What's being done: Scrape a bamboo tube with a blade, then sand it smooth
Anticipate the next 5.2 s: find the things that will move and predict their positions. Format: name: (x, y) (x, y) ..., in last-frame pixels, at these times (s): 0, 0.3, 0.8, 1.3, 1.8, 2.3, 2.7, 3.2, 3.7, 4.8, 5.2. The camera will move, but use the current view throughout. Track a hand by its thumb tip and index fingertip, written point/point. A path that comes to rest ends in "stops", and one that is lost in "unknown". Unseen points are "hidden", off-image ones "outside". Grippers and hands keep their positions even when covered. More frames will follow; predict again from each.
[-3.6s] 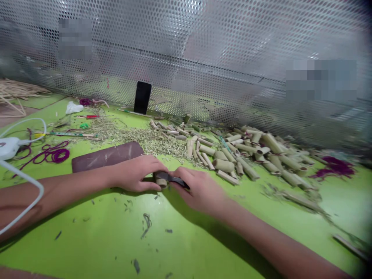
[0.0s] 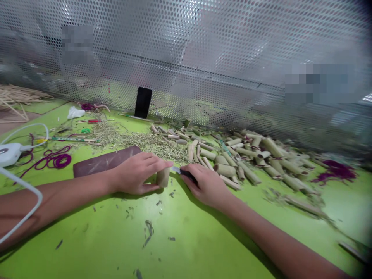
short bamboo tube: (163, 177) (167, 181) (194, 169) (194, 170) (196, 166) (198, 164) (195, 167) (193, 166) (193, 166) (202, 166) (205, 168)
red and black utility knife: (189, 175) (191, 178) (193, 184) stops
brown sandpaper sheet: (107, 162) (107, 162) (107, 162) (107, 162) (107, 162) (107, 162) (109, 160) (102, 142) (51, 223) (152, 201) (159, 201)
left hand: (162, 186)/(174, 167) (164, 190)/(177, 173) (169, 224)/(179, 185) outside outside (146, 156)/(147, 147) (116, 167)/(107, 150) (114, 136)/(106, 140) (78, 189)/(50, 203) (142, 185)/(117, 198) (157, 209)/(158, 180)
right hand: (182, 175)/(179, 175) (180, 172)/(177, 170) (188, 173)/(185, 161) (189, 173)/(188, 158) (192, 169)/(195, 155) (196, 169)/(198, 153) (191, 170)/(190, 154) (191, 171)/(189, 154) (189, 171)/(187, 155) (201, 168)/(198, 155) (197, 169)/(194, 159)

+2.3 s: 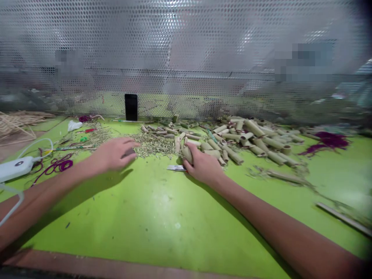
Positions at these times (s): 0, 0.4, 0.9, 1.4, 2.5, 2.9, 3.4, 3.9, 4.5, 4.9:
short bamboo tube: (187, 155) (183, 157) (182, 157) (181, 157) (190, 156) (188, 156) (149, 187) (150, 187) (145, 194) (148, 200)
brown sandpaper sheet: (127, 153) (107, 162) (98, 146) (63, 211) (143, 189) (151, 189) (143, 174) (143, 174) (142, 178) (138, 185)
left hand: (137, 153)/(138, 146) (113, 166)/(106, 154) (108, 140)/(102, 145) (81, 186)/(61, 198) (135, 177)/(115, 190) (149, 195)/(151, 173) (143, 200)/(151, 170) (142, 200)/(153, 169) stops
right hand: (185, 159)/(186, 145) (180, 160)/(178, 147) (180, 162)/(177, 147) (178, 162)/(176, 148) (189, 158)/(186, 147) (181, 158)/(179, 150) (155, 202)/(141, 182) (150, 208)/(143, 187) (147, 203)/(138, 192) (146, 206)/(137, 191)

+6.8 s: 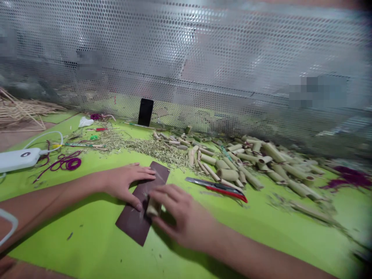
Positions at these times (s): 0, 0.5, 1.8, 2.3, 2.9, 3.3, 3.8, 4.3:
short bamboo tube: (154, 206) (152, 209) (148, 220) (158, 191) (156, 192) (159, 189) (149, 218) (158, 192)
right hand: (152, 214)/(146, 195) (152, 223)/(144, 204) (151, 231)/(142, 208) (156, 212)/(149, 190) (153, 212)/(149, 196) (155, 205)/(149, 192) (152, 225)/(144, 199) (156, 214)/(152, 197)

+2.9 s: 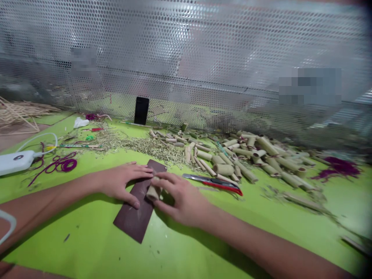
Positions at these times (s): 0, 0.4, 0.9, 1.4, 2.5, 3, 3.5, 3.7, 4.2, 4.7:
short bamboo tube: (154, 191) (157, 188) (147, 217) (156, 191) (151, 202) (150, 206) (152, 199) (152, 200) (151, 203) (149, 205)
right hand: (151, 211)/(147, 195) (153, 204)/(147, 191) (150, 224)/(142, 198) (154, 213)/(149, 197) (149, 214)/(142, 200) (151, 217)/(149, 206) (149, 210)/(142, 194) (149, 215)/(143, 195) (151, 214)/(144, 200) (148, 222)/(145, 201)

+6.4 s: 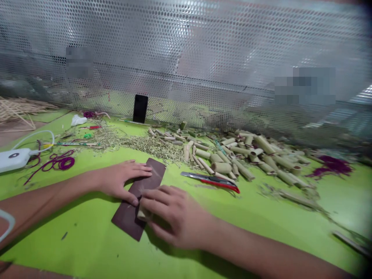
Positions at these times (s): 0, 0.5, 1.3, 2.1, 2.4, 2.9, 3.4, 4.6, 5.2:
short bamboo tube: (144, 212) (154, 184) (147, 204) (146, 211) (147, 199) (145, 208) (152, 187) (147, 204) (152, 189)
right hand: (147, 214)/(139, 203) (151, 197)/(144, 185) (149, 209)/(141, 196) (149, 210)/(140, 199) (150, 206)/(141, 196) (146, 210)/(141, 197) (150, 200)/(143, 188) (148, 208)/(144, 194) (151, 200)/(145, 190)

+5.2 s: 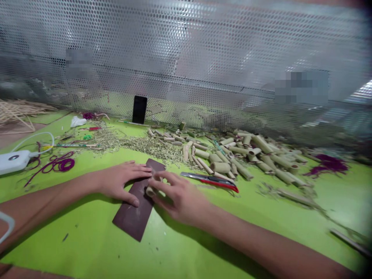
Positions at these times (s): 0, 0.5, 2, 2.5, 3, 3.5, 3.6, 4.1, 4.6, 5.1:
short bamboo tube: (152, 189) (147, 200) (151, 194) (146, 202) (150, 192) (152, 196) (149, 203) (166, 176) (155, 206) (156, 200)
brown sandpaper sheet: (139, 198) (138, 197) (139, 197) (139, 198) (139, 197) (139, 198) (139, 197) (139, 197) (146, 213) (144, 204)
left hand: (141, 209)/(153, 175) (142, 207)/(154, 175) (142, 208)/(154, 175) (142, 207)/(154, 175) (141, 207)/(153, 174) (141, 207)/(154, 175) (141, 207)/(154, 175) (141, 207)/(154, 174) (149, 223)/(161, 182) (146, 213)/(158, 177)
right hand: (151, 200)/(145, 190) (150, 210)/(141, 196) (152, 209)/(142, 194) (149, 209)/(143, 196) (149, 205)/(142, 192) (151, 204)/(144, 194) (150, 209)/(142, 197) (164, 164)/(160, 174) (152, 206)/(150, 189) (151, 205)/(156, 198)

